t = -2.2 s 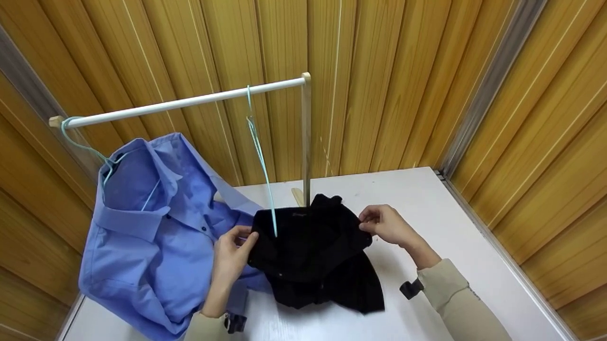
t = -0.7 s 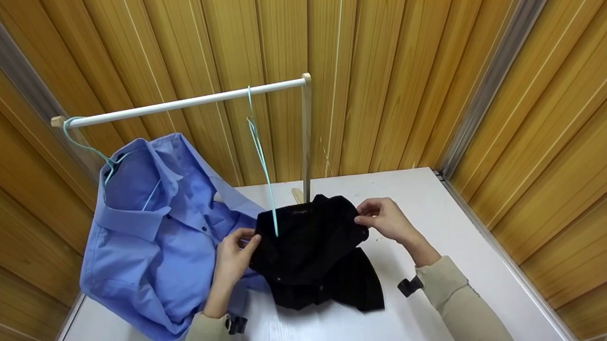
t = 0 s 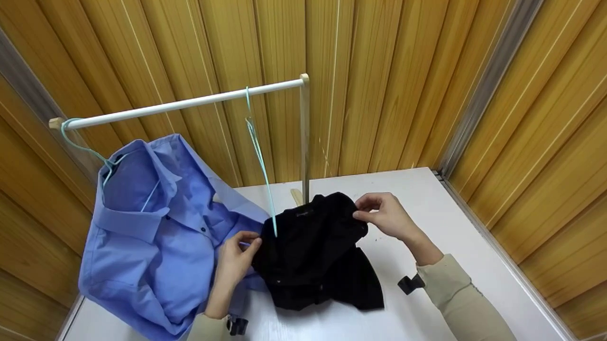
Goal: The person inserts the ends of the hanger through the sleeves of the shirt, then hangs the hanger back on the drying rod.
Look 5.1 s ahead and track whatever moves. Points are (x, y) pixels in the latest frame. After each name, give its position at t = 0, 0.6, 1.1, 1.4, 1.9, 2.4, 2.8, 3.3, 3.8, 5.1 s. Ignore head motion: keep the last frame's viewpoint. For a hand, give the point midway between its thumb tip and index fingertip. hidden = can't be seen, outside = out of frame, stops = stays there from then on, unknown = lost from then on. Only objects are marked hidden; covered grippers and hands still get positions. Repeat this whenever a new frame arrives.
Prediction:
left hand: (264, 240) (263, 232) (270, 223) (277, 218) (278, 216) (263, 212) (253, 214) (253, 210) (254, 210) (248, 209)

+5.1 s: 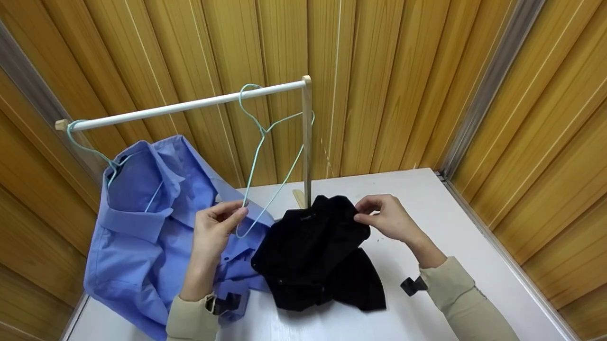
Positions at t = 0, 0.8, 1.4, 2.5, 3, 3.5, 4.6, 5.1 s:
teal wire hanger: (270, 156) (265, 158) (256, 165) (248, 185) (244, 192) (245, 200) (249, 215) (258, 227)
left hand: (250, 209) (243, 214) (234, 222) (219, 241) (211, 250) (207, 258) (201, 271) (202, 277)
right hand: (360, 218) (360, 218) (361, 218) (365, 216) (366, 215) (368, 214) (372, 211) (373, 210)

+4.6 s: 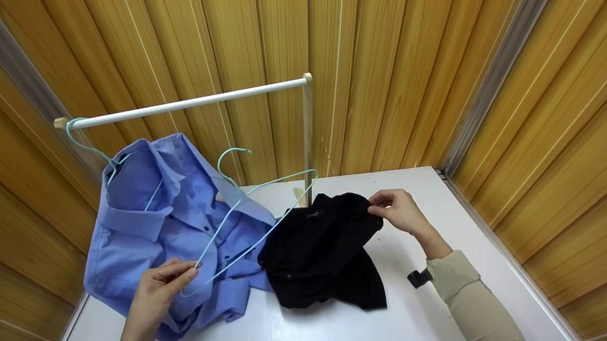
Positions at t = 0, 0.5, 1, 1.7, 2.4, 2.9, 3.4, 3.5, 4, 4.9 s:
teal wire hanger: (249, 214) (258, 225) (271, 237) (284, 237) (295, 238) (305, 239) (312, 239) (313, 239) (318, 240) (325, 244)
left hand: (201, 270) (203, 276) (211, 280) (226, 275) (238, 274) (250, 273) (259, 271) (261, 271) (268, 269) (277, 268)
right hand: (373, 210) (374, 209) (373, 208) (366, 209) (360, 213) (355, 214) (350, 218) (349, 219) (343, 225) (340, 227)

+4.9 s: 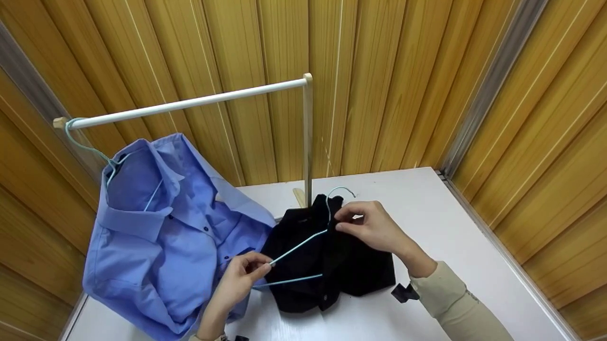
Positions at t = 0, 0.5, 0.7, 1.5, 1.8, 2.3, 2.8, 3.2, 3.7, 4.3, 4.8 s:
teal wire hanger: (324, 244) (325, 241) (325, 236) (320, 226) (320, 226) (320, 228) (321, 229) (324, 231) (322, 231) (323, 234) (327, 229)
left hand: (277, 268) (278, 263) (278, 260) (274, 256) (274, 256) (274, 257) (275, 257) (275, 257) (273, 255) (271, 254) (265, 254)
right hand: (340, 228) (340, 228) (339, 229) (339, 232) (338, 231) (345, 216) (347, 213) (349, 217) (348, 217) (351, 222) (355, 219)

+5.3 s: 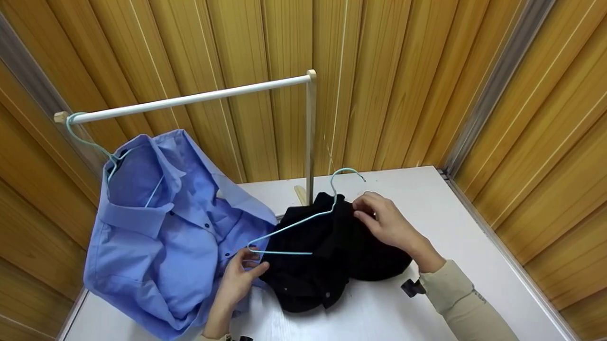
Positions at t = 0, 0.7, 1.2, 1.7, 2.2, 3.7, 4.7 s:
teal wire hanger: (331, 224) (333, 222) (333, 221) (334, 220) (332, 223) (323, 228) (315, 229)
left hand: (268, 260) (273, 268) (266, 262) (253, 251) (242, 244) (262, 233) (290, 232)
right hand: (358, 215) (360, 213) (361, 212) (360, 212) (359, 213) (351, 219) (343, 224)

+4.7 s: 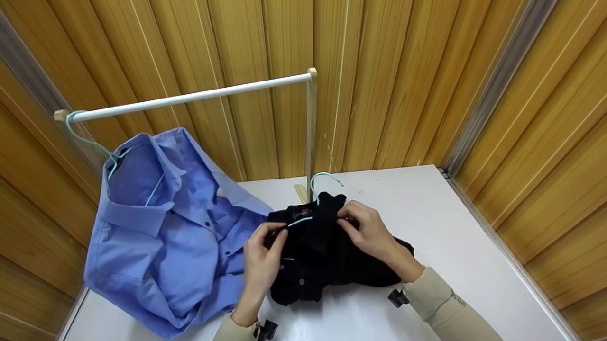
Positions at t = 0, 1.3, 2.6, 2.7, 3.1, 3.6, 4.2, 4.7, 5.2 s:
black shirt: (328, 251) (322, 250) (319, 248) stops
teal wire hanger: (316, 227) (316, 219) (319, 218) (319, 218) (322, 217) (323, 216) (325, 216) (323, 218) (320, 222)
left hand: (291, 231) (321, 225) (340, 242) (338, 242) (338, 243) (314, 237) (267, 222) (269, 223) (275, 227)

